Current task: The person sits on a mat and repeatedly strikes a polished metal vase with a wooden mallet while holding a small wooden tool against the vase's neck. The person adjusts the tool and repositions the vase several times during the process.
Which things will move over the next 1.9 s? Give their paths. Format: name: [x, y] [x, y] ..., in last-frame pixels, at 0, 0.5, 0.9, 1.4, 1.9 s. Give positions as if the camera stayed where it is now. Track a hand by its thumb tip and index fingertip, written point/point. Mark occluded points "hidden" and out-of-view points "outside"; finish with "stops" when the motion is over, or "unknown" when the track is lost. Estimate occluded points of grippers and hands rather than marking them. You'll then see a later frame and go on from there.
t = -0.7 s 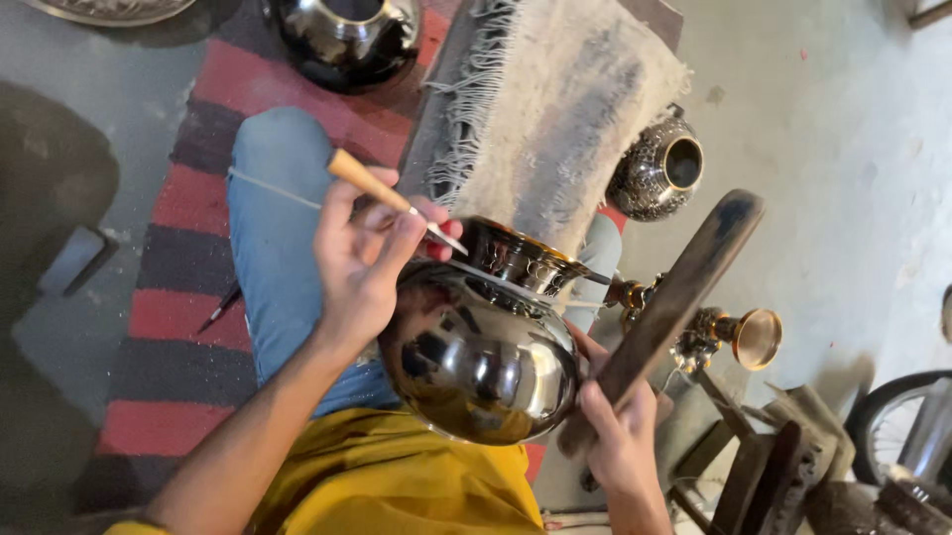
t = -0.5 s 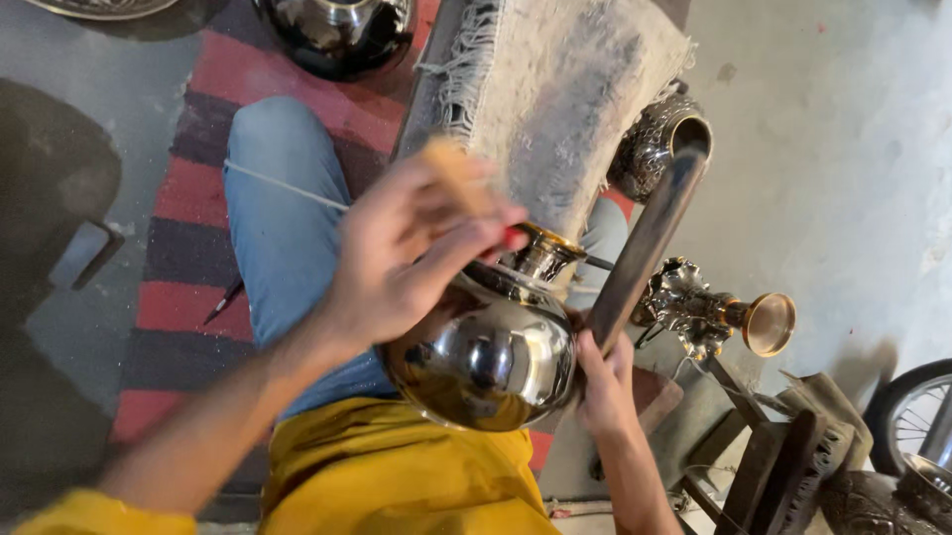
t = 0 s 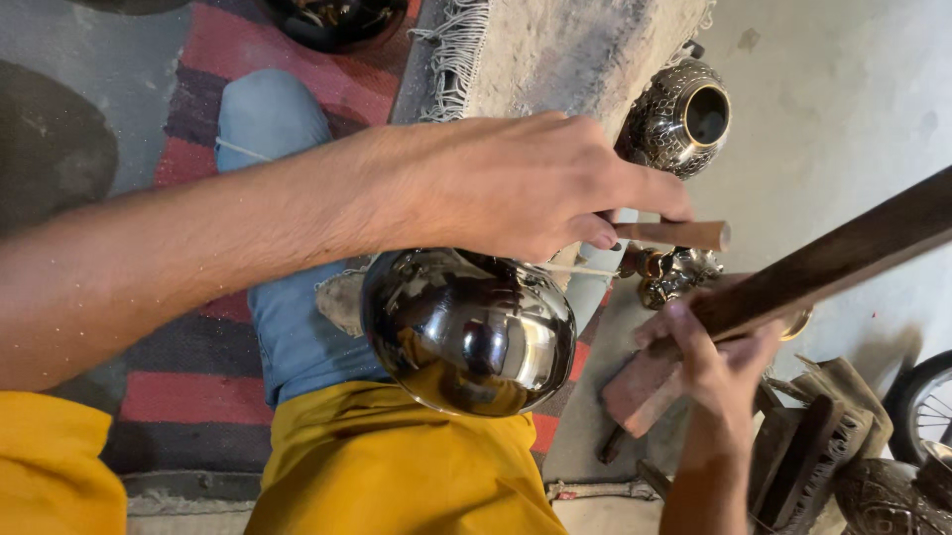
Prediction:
flat dark wooden mallet stick: [818, 265] [854, 264] [840, 80] [637, 69] [864, 65]
small wooden-handled chisel: [654, 233] [651, 230] [594, 168] [541, 163] [536, 170]
left hand: [602, 241]/[681, 212] [602, 238]/[671, 215] [578, 209]/[600, 146] [542, 207]/[543, 153] [538, 209]/[532, 137]
right hand: [680, 302]/[707, 287] [745, 277]/[759, 286] [774, 186]/[804, 168] [769, 142]/[767, 79] [781, 139]/[767, 113]

